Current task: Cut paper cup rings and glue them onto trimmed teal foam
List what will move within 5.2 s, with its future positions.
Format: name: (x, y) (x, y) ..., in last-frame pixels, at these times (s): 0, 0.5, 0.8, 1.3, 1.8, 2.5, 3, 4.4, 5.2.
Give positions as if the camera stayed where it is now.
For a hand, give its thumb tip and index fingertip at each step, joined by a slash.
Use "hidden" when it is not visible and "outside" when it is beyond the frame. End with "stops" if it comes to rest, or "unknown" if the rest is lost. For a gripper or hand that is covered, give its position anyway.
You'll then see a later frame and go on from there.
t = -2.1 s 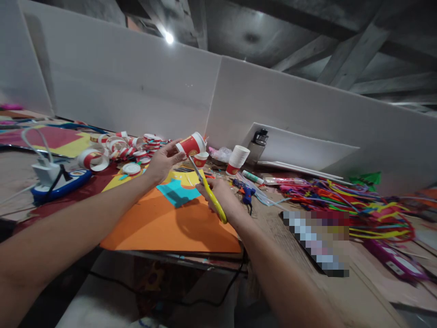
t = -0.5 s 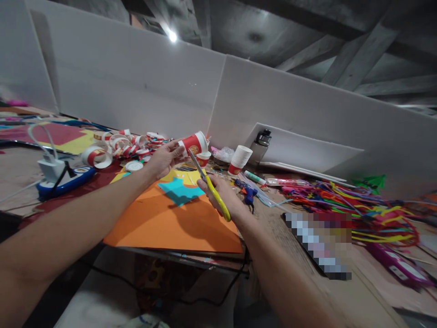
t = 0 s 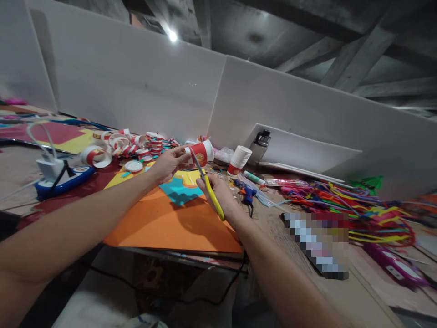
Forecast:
left hand: (192, 153)/(196, 147) (193, 155)/(197, 149) (193, 156)/(197, 149) (195, 158)/(198, 148) (196, 160)/(199, 148) (197, 163)/(199, 149) (194, 151)/(199, 148) (197, 157)/(199, 147) (198, 160)/(200, 149)

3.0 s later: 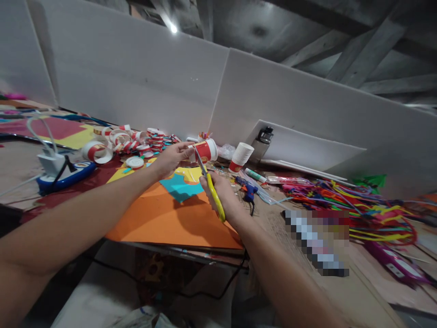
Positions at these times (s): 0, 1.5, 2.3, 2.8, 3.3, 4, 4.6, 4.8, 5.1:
left hand: (196, 147)/(200, 144) (199, 154)/(201, 143) (199, 156)/(202, 145) (198, 150)/(200, 145) (198, 154)/(200, 147) (198, 153)/(198, 147) (198, 153)/(199, 148) (188, 149)/(192, 146) (172, 147)/(174, 148)

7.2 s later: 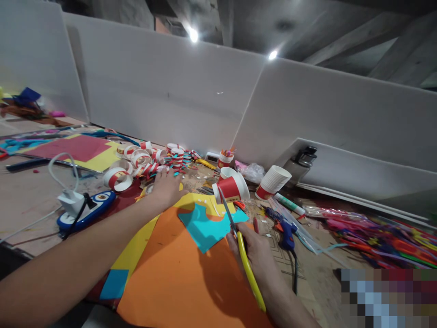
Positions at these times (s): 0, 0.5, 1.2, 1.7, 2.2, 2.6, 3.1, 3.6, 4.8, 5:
yellow-handled scissors: (241, 242) (241, 242) (241, 241) (245, 240) (247, 240) (250, 240) (244, 243) (245, 244) (247, 245) (248, 244)
red and white paper cup: (231, 189) (231, 190) (231, 190) (234, 188) (242, 187) (241, 191) (235, 193) (236, 196) (237, 197) (239, 195)
left hand: (188, 189)/(181, 175) (204, 189)/(192, 181) (203, 188)/(190, 181) (206, 179)/(201, 185) (233, 186)/(231, 191) (234, 191)/(232, 194) (229, 197)/(228, 195) (232, 201)/(231, 195) (232, 206)/(231, 192) (231, 199)/(230, 193)

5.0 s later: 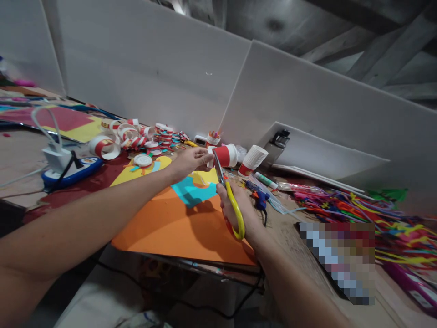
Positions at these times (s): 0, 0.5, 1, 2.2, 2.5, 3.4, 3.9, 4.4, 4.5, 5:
red and white paper cup: (223, 156) (222, 155) (223, 156) (225, 153) (224, 152) (225, 154) (224, 156) (209, 157) (211, 155) (208, 151)
left hand: (216, 157)/(216, 157) (217, 160)/(214, 155) (217, 162)/(215, 152) (217, 155)/(213, 149) (216, 156)/(211, 148) (218, 161)/(213, 150) (217, 165)/(214, 152) (213, 165)/(210, 151) (212, 162)/(210, 148) (203, 144)/(212, 146)

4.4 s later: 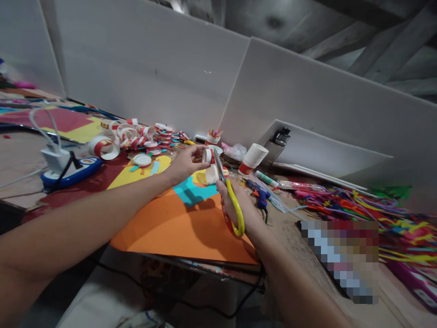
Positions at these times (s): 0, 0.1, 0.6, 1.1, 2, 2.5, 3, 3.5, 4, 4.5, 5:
left hand: (213, 164)/(210, 150) (211, 161)/(209, 147) (202, 142)/(212, 145) (208, 148)/(216, 148) (205, 145)/(214, 148) (200, 140)/(210, 150) (200, 140)/(212, 152) (201, 140)/(211, 146) (201, 142)/(212, 150) (199, 141)/(211, 154) (196, 138)/(211, 154)

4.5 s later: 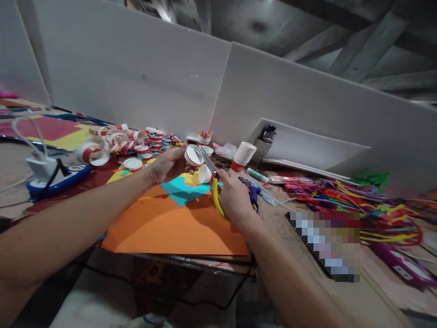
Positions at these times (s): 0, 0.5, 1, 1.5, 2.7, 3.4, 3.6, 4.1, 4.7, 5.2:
left hand: (187, 141)/(199, 153) (184, 139)/(199, 153) (187, 142)/(199, 153) (187, 143)/(199, 153) (192, 154)/(200, 156) (188, 147)/(200, 148) (191, 151)/(198, 146) (194, 159)/(200, 149) (195, 157)/(202, 149) (193, 155)/(202, 149)

